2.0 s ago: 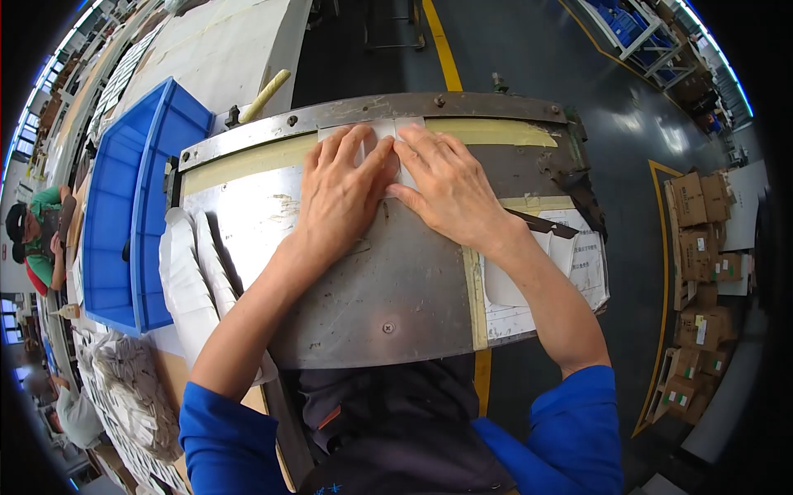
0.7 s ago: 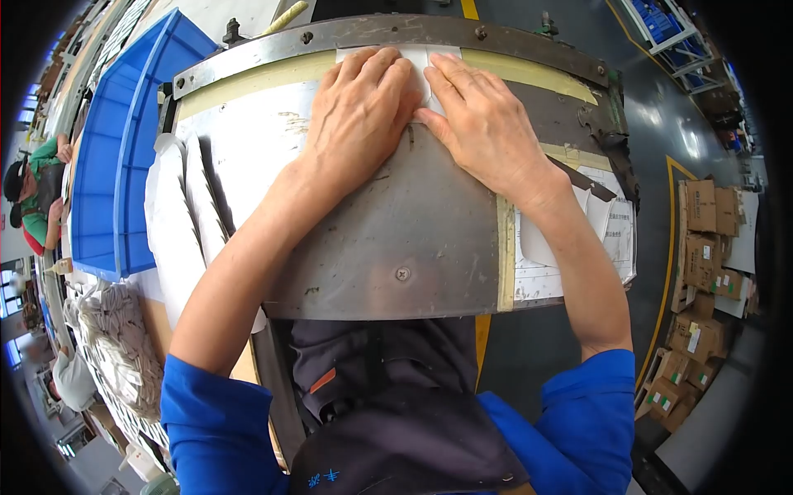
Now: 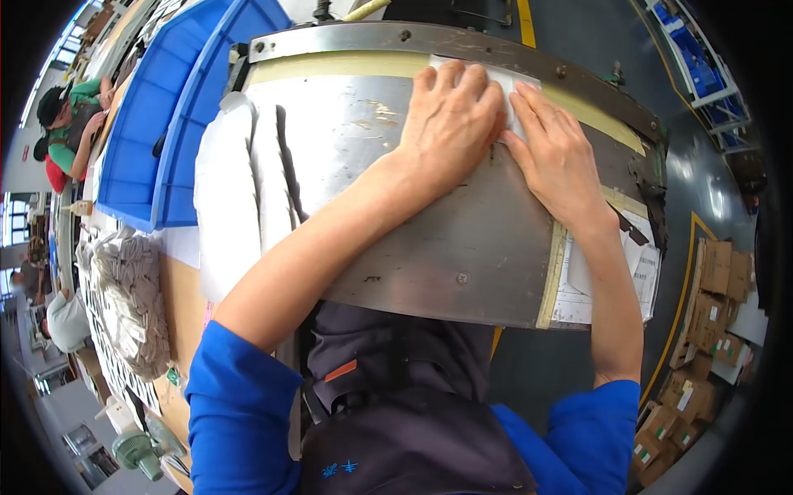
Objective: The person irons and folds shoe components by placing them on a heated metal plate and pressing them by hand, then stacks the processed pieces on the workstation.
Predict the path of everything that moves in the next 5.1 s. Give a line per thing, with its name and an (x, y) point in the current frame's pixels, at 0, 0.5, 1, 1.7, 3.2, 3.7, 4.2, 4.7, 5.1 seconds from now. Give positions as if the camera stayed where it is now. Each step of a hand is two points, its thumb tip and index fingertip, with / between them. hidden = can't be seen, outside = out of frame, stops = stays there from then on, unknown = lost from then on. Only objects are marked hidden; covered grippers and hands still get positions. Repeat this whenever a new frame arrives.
white and brown shoe piece: (501, 89) (495, 81) (494, 86) (490, 94) (478, 96) (470, 108) (444, 216) (493, 273) (601, 251)
left hand: (493, 118)/(491, 95) (494, 115)/(491, 88) (494, 116)/(490, 81) (494, 118)/(481, 76) (494, 123)/(494, 83) (477, 140)/(479, 99) (438, 293)/(455, 253) (250, 322)/(248, 304) (227, 329)/(223, 316)
right hand: (507, 135)/(517, 96) (505, 136)/(516, 94) (506, 137)/(519, 95) (503, 138)/(519, 96) (500, 136)/(523, 103) (489, 153)/(512, 117) (452, 312)/(465, 259) (535, 324)/(525, 307) (437, 357)/(467, 299)

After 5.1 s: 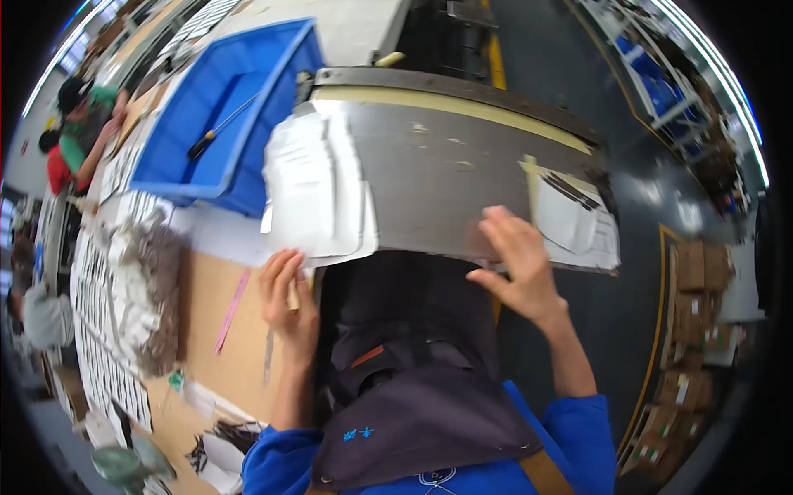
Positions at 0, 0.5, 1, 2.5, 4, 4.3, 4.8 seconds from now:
white and brown shoe piece: (304, 208) (303, 220) (322, 154) (474, 110) stops
left hand: (296, 270)/(299, 254) (281, 282)/(266, 263) (338, 228)/(329, 201) (477, 131)/(482, 108) (469, 127)/(471, 107) stops
right hand: (471, 278)/(487, 223) (327, 255)/(322, 216) (364, 167)/(361, 162) (485, 135)/(492, 116) (484, 135)/(490, 115) (484, 136)/(489, 114) (477, 141)/(488, 116)

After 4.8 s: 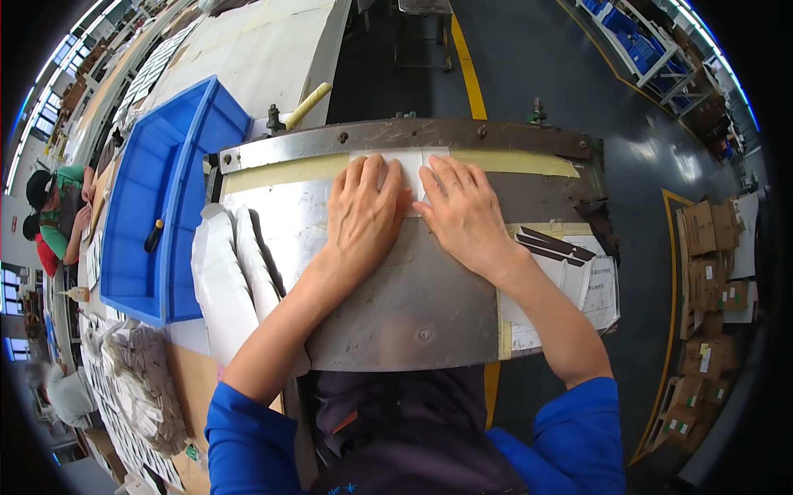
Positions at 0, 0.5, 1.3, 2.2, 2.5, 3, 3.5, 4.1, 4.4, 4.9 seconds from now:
white and brown shoe piece: (409, 171) (406, 175) (432, 377) (519, 308) stops
white and brown shoe piece: (223, 291) (223, 291) (223, 291) (236, 311) (252, 259) (402, 185) (417, 162) (425, 157) (426, 158) (424, 165)
left hand: (400, 195)/(395, 165) (400, 206)/(399, 176) (246, 368)/(236, 352) (227, 398)/(212, 391) (270, 356)/(256, 335) (268, 320)/(259, 302) (427, 204)/(437, 171) (425, 183)/(441, 158) stops
right hand: (416, 208)/(426, 171) (417, 207)/(426, 171) (480, 380)/(465, 371) (264, 352)/(256, 336) (256, 266)/(265, 263) (438, 222)/(441, 200) (447, 200)/(450, 178) (443, 198)/(444, 173) stops

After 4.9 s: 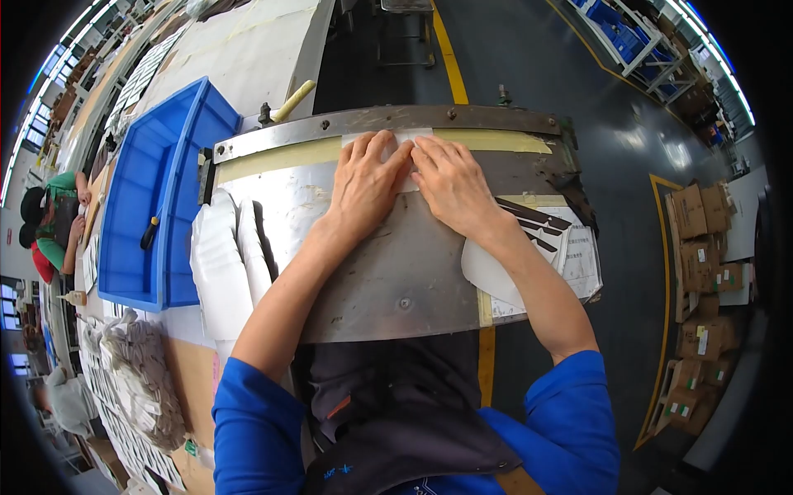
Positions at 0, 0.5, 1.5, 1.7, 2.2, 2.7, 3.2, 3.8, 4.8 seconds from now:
white and brown shoe piece: (399, 146) (398, 148) (366, 226) (363, 301) (491, 275) (479, 277) stops
white and brown shoe piece: (221, 278) (221, 278) (221, 278) (221, 278) (221, 278) (232, 297) (256, 170) (389, 168) (399, 147)
left hand: (401, 168)/(411, 142) (395, 172)/(404, 144) (297, 295)/(282, 263) (251, 335)/(231, 310) (269, 351)/(244, 324) (214, 348)/(202, 337) (269, 328)/(256, 306) (374, 198)/(373, 170) (403, 171)/(407, 144)
right hand: (416, 175)/(418, 151) (417, 175)/(415, 152) (392, 278)/(383, 231) (392, 351)/(383, 312) (501, 299)/(499, 278) (272, 331)/(254, 311) (266, 197)/(290, 204) (421, 178)/(417, 166) (421, 172)/(418, 154)

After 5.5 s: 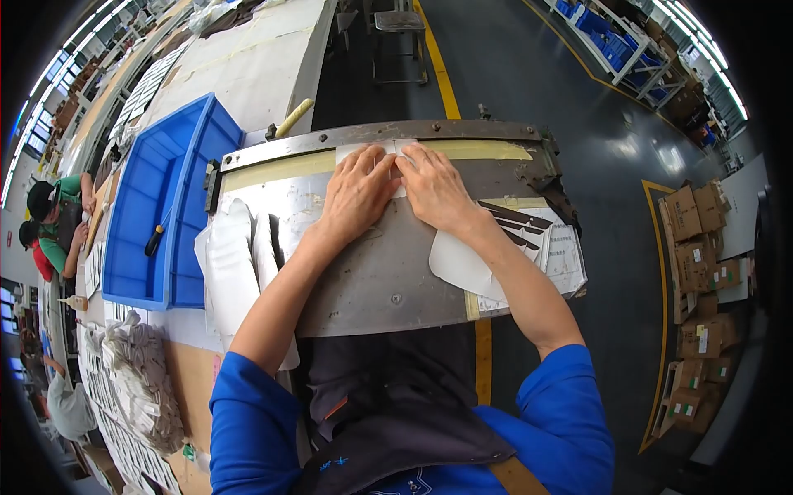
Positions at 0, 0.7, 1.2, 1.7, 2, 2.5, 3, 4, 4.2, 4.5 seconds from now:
white and brown shoe piece: (389, 158) (388, 160) (385, 158) (378, 170) (342, 262) (474, 274) (461, 263) stops
white and brown shoe piece: (230, 272) (230, 272) (230, 272) (230, 272) (230, 272) (230, 272) (247, 286) (351, 182) (364, 177) (383, 156)
left hand: (395, 183)/(393, 158) (393, 183)/(396, 159) (393, 183)/(394, 159) (386, 204)/(385, 170) (258, 295)/(248, 268) (268, 339)/(245, 304) (257, 343)/(250, 318) (290, 253)/(288, 236) (358, 196)/(360, 174) (387, 186)/(388, 164)
right hand: (411, 182)/(402, 160) (412, 183)/(404, 162) (412, 182)/(404, 161) (403, 195)/(393, 172) (367, 311)/(363, 255) (519, 296)/(510, 271) (290, 346)/(270, 314) (377, 204)/(372, 176) (389, 197)/(383, 173) (396, 194)/(399, 170)

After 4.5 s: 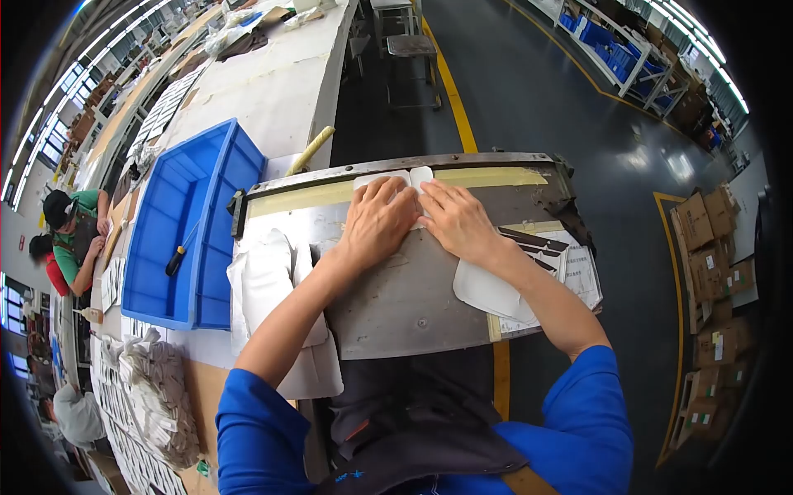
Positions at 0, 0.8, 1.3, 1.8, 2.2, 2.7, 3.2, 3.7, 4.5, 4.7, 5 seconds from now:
white and brown shoe piece: (406, 186) (404, 184) (405, 188) (406, 189) (406, 192) (363, 295) (485, 290) stops
white and brown shoe piece: (264, 285) (264, 285) (264, 285) (264, 285) (264, 285) (264, 285) (267, 318) (257, 318) (383, 209) (408, 219) (418, 196)
left hand: (412, 215)/(413, 194) (406, 206)/(414, 183) (407, 208)/(410, 187) (405, 209)/(404, 188) (404, 220)/(405, 194) (292, 361)/(273, 324) (275, 351)/(271, 332) (256, 345)/(257, 331) (315, 311)/(308, 292) (385, 233)/(382, 214) (418, 220)/(421, 200)
right hand: (420, 222)/(422, 200) (418, 219)/(418, 195) (418, 219)/(417, 193) (419, 218)/(416, 193) (420, 220)/(414, 194) (387, 354)/(377, 311) (550, 295)/(545, 276) (300, 344)/(275, 319) (405, 223)/(399, 201) (429, 219)/(427, 198) (433, 221)/(432, 203)

